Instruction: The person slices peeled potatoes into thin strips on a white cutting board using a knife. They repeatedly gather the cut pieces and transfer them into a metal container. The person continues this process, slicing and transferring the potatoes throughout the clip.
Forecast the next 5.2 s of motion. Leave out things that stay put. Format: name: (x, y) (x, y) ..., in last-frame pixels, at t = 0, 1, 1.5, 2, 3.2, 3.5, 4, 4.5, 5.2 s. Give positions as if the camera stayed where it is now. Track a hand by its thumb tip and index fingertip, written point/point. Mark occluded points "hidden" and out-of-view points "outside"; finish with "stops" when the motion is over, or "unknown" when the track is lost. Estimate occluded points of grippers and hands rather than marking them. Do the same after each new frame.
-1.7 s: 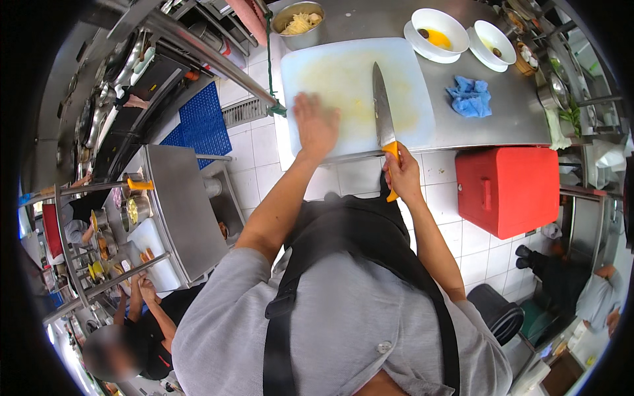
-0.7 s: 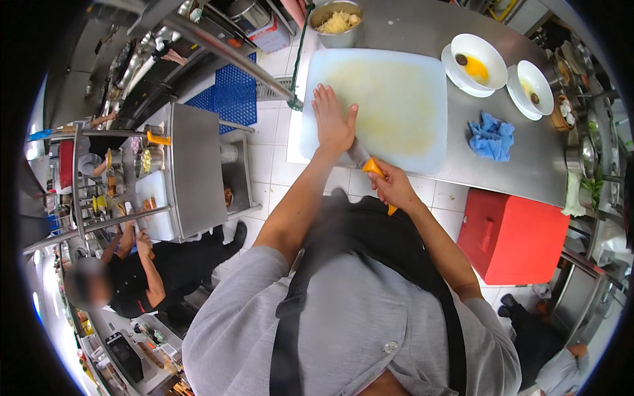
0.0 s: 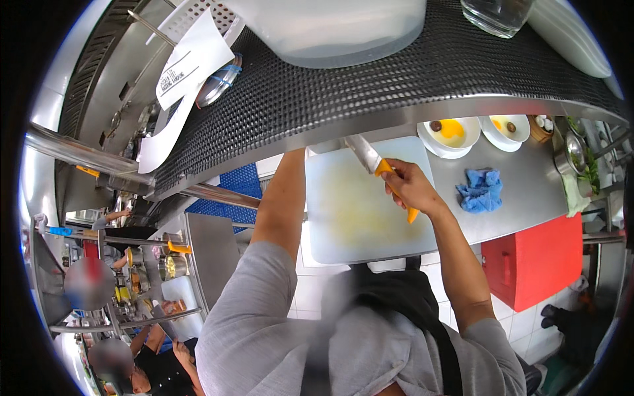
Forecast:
chef's knife with orange handle: (372, 161) (383, 259) (395, 195) (400, 197) (393, 200) (384, 207) (377, 205) stops
peeled potato piece: (332, 116) (332, 116) hidden hidden (331, 189) (349, 198) (355, 199) stops
left hand: (315, 100)/(300, 94) (337, 86)/(335, 85) (312, 117)/(310, 117) (308, 119)/(305, 118) (322, 178)/(322, 173) (348, 200)/(343, 189) (355, 200)/(350, 196) (356, 205)/(353, 197) (358, 205)/(357, 201)
right hand: (382, 173)/(375, 172) (398, 265)/(380, 254) (417, 228)/(410, 205) (412, 219)/(412, 201) (417, 224)/(411, 207) (402, 227)/(399, 211) (393, 220)/(395, 210) (392, 215)/(393, 208) (396, 218)/(400, 208)

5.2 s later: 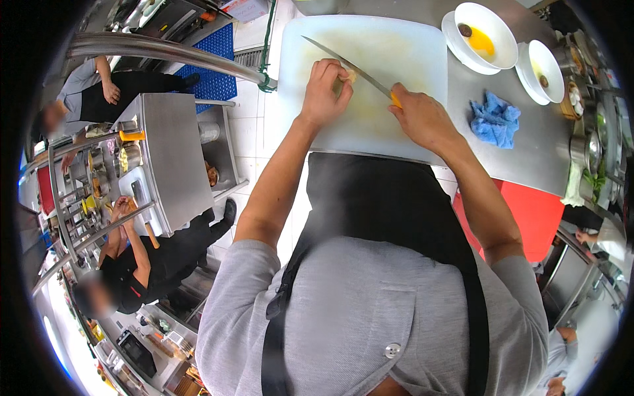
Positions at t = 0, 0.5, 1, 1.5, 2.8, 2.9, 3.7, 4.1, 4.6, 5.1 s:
chef's knife with orange handle: (374, 83) (385, 92) (384, 92) (371, 86) (372, 86) (378, 91) (375, 91) (380, 93) (372, 88) (369, 87)
right hand: (392, 110)/(400, 100) (407, 119)/(413, 108) (403, 118)/(408, 105) (391, 111)/(396, 102) (391, 111)/(397, 101) (397, 116)/(402, 105) (393, 116)/(398, 107) (398, 119)/(404, 109) (392, 114)/(396, 104) (388, 113)/(393, 104)

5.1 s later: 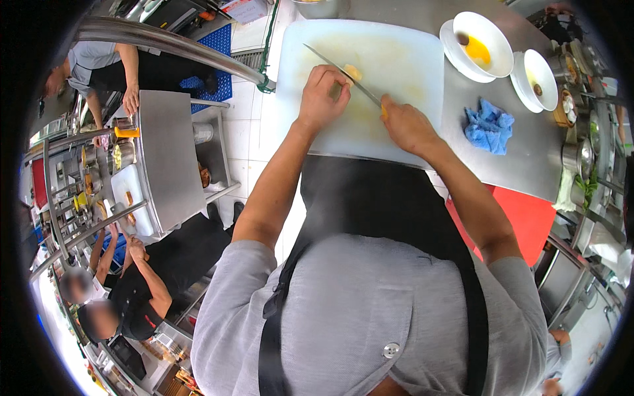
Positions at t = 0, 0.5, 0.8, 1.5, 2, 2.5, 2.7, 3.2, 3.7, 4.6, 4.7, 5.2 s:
chef's knife with orange handle: (367, 92) (378, 100) (376, 99) (375, 100) (378, 102) (371, 98) (377, 100) (375, 101) (376, 100) (366, 96) stops
right hand: (385, 118)/(389, 110) (397, 127)/(403, 116) (392, 127)/(398, 116) (392, 127)/(398, 116) (397, 129)/(403, 117) (392, 123)/(395, 114) (395, 127)/(401, 116) (392, 128)/(397, 117) (393, 128)/(401, 118) (385, 121)/(389, 113) stops

